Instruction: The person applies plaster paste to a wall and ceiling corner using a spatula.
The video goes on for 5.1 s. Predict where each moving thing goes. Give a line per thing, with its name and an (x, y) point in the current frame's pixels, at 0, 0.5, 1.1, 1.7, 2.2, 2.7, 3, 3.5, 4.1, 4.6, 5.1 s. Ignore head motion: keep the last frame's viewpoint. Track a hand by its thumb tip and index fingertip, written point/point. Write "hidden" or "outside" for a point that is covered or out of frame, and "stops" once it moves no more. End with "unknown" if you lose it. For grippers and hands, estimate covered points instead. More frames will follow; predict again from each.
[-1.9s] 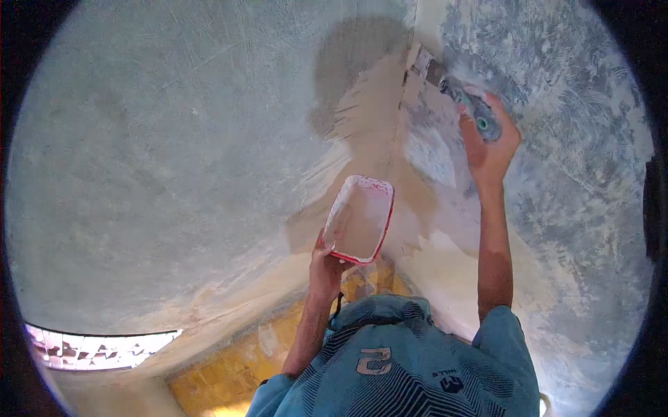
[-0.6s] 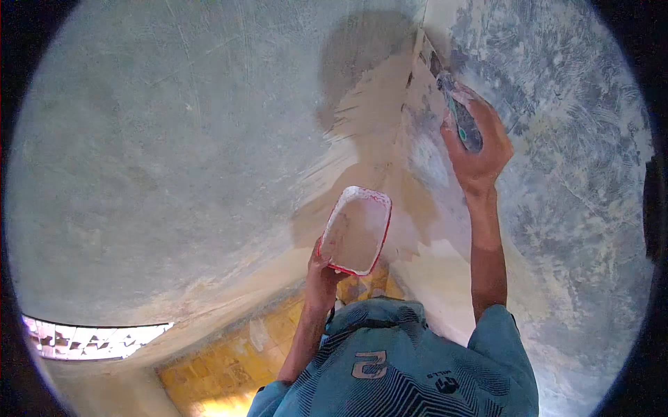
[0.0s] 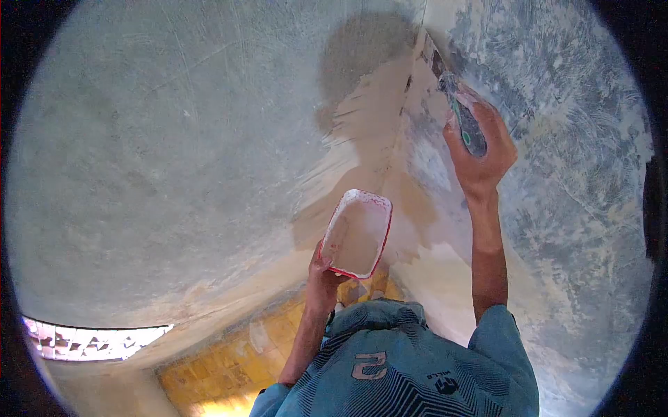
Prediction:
red-rimmed plastic plaster tub: (357, 234) (361, 230) (371, 224) (374, 224) stops
left hand: (329, 257)/(334, 237) (332, 252)/(339, 233) (343, 245)/(346, 226) (346, 246)/(349, 225) (350, 240)/(352, 222) (349, 240)/(352, 223) (350, 239)/(353, 223) (352, 244)/(355, 224) (353, 242)/(356, 223) (351, 244)/(353, 224) (349, 244)/(349, 224)

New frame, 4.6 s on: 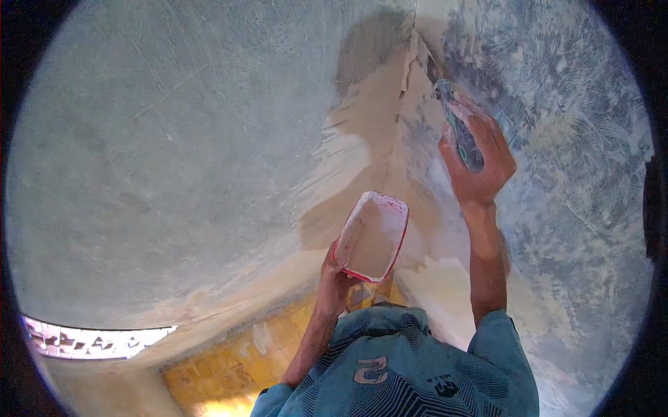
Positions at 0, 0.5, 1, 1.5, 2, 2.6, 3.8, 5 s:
red-rimmed plastic plaster tub: (373, 237) (372, 233) (358, 228) (338, 230) (331, 226) (337, 227) (313, 268) (314, 278)
putty knife with gray-green handle: (446, 94) (458, 104) (454, 177) (398, 277) (429, 276) (427, 238) (399, 133) (401, 139)
left hand: (345, 257)/(349, 235) (344, 257)/(346, 236) (321, 251)/(330, 229) (291, 244)/(308, 219) (289, 244)/(306, 221) (300, 247)/(310, 222) (285, 295)/(292, 276) (289, 305)/(292, 285)
right hand: (448, 133)/(457, 105) (460, 135)/(474, 116) (474, 225)/(492, 206) (427, 305)/(421, 299) (455, 302)/(455, 295) (458, 247)/(450, 240) (400, 158)/(407, 146) (405, 164)/(403, 150)

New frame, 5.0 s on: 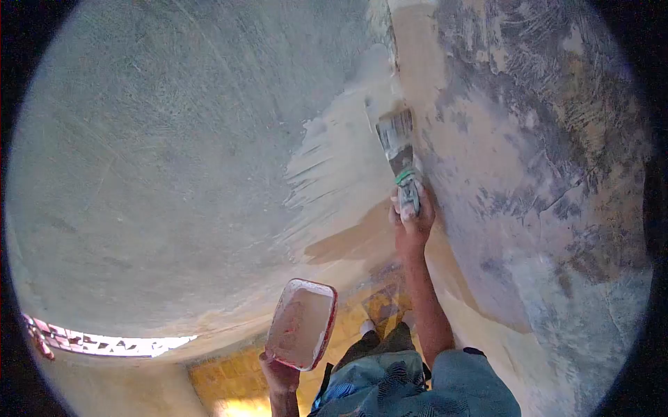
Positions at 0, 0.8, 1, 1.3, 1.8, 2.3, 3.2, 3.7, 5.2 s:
putty knife with gray-green handle: (403, 171) (399, 171) (398, 173) (400, 199) (394, 136) (395, 174) (398, 194) (393, 171) (388, 170)
right hand: (404, 207)/(409, 182) (399, 203)/(404, 182) (398, 201)/(400, 185) (401, 223)/(404, 208) (394, 179)/(404, 158) (395, 201)/(403, 187) (401, 217)/(405, 204) (399, 201)/(401, 186) (392, 201)/(397, 185)

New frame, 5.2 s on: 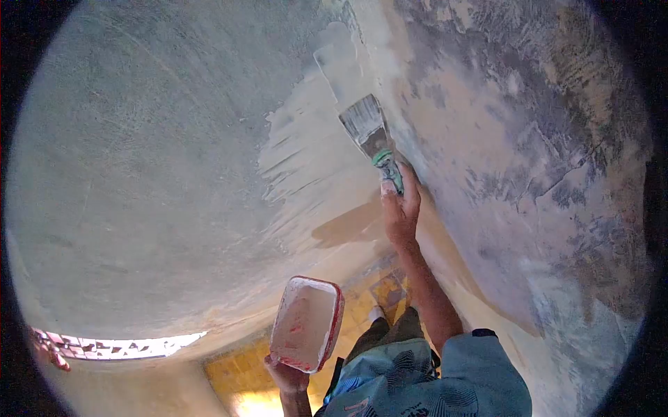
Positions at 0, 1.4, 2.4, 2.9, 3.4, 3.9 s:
red-rimmed plastic plaster tub: (307, 323) (306, 321) (312, 300) (296, 306) (304, 322) (319, 341)
putty knife with gray-green handle: (380, 153) (408, 220) (386, 356) (422, 371) (397, 342) (394, 313)
left hand: (269, 352)/(282, 326) (269, 350)/(282, 324) (272, 327)/(289, 278) (261, 332)/(277, 288) (285, 347)/(285, 300) (296, 360)/(303, 309)
right hand: (386, 186)/(392, 168) (414, 245)/(406, 233) (410, 382)/(414, 361) (436, 408)/(451, 378) (428, 383)/(451, 333) (389, 284)/(410, 236)

